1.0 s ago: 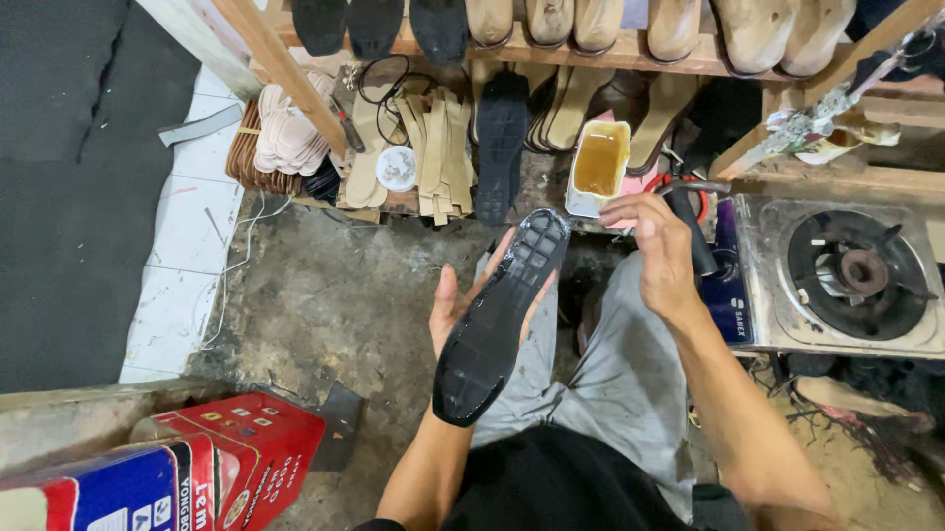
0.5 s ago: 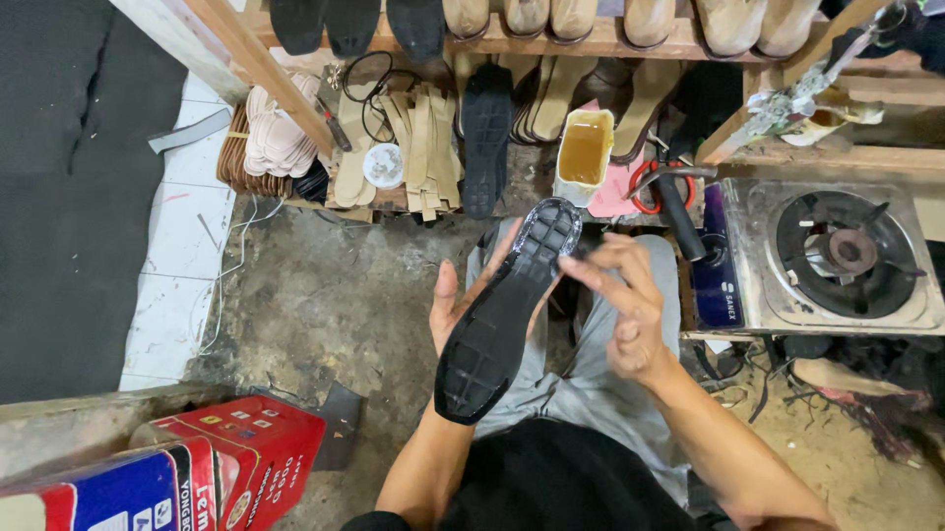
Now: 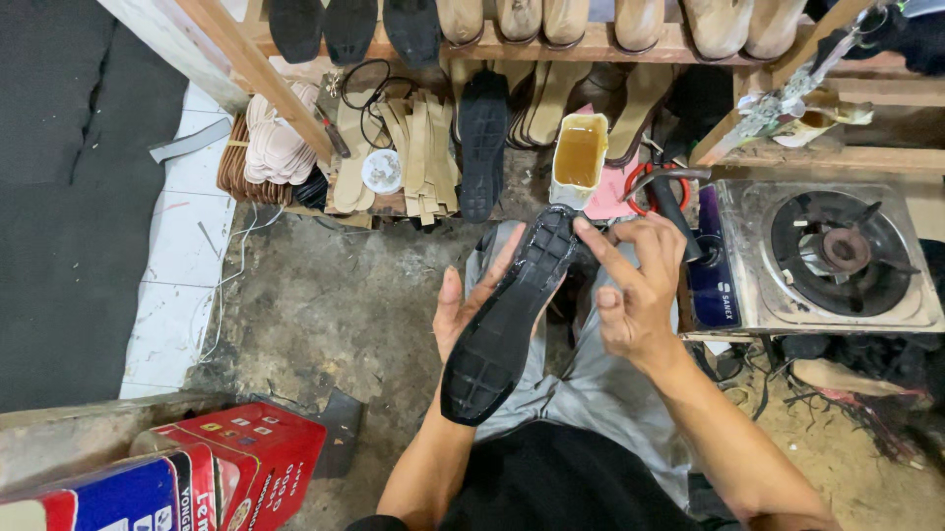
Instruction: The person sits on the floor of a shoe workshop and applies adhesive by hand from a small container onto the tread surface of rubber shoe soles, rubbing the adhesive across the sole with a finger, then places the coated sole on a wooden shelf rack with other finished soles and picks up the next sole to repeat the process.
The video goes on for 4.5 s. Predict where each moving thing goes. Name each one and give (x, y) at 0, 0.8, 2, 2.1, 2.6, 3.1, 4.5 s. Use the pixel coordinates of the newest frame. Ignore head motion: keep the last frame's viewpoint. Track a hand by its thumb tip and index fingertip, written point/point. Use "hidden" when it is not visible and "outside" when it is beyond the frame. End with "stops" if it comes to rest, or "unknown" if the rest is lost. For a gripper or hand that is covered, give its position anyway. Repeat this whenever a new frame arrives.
black rubber shoe sole: (508, 316) (486, 303) (521, 254) (515, 250) (497, 249) (527, 253) outside
left hand: (445, 269)/(526, 234) (442, 274)/(491, 237) (464, 222)/(543, 202) (458, 221)/(539, 198) (453, 234)/(506, 202) (478, 244)/(515, 242) outside
right hand: (594, 286)/(580, 221) (578, 192)/(596, 193) (602, 322)/(550, 265) (585, 335)/(540, 274) (574, 169)/(580, 153) (653, 171)/(584, 175) (705, 322)/(693, 297)

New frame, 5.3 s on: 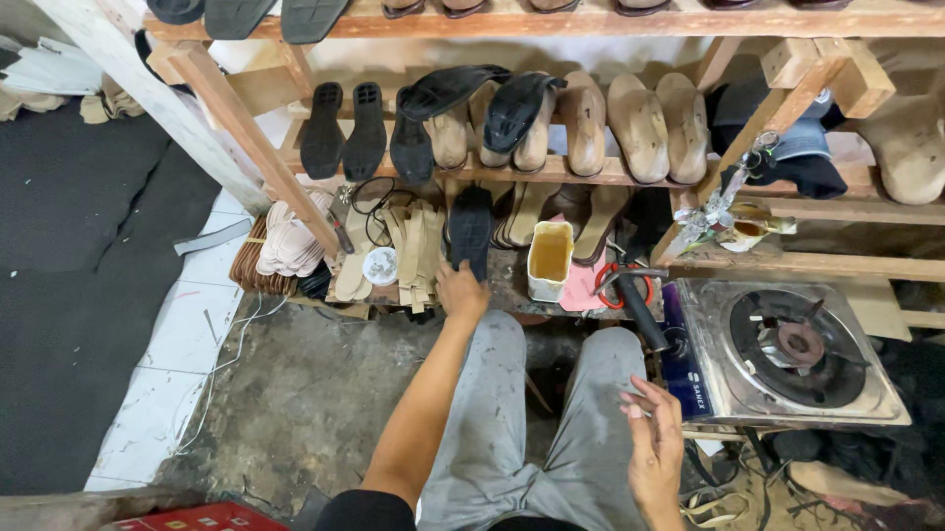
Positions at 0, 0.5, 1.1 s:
black rubber shoe sole: (470, 235) (438, 294) (404, 394)
left hand: (485, 284)/(464, 260) (439, 308)/(371, 280) (378, 369)/(414, 343)
right hand: (635, 405)/(634, 379) (609, 358)/(617, 327) (543, 284)/(554, 270)

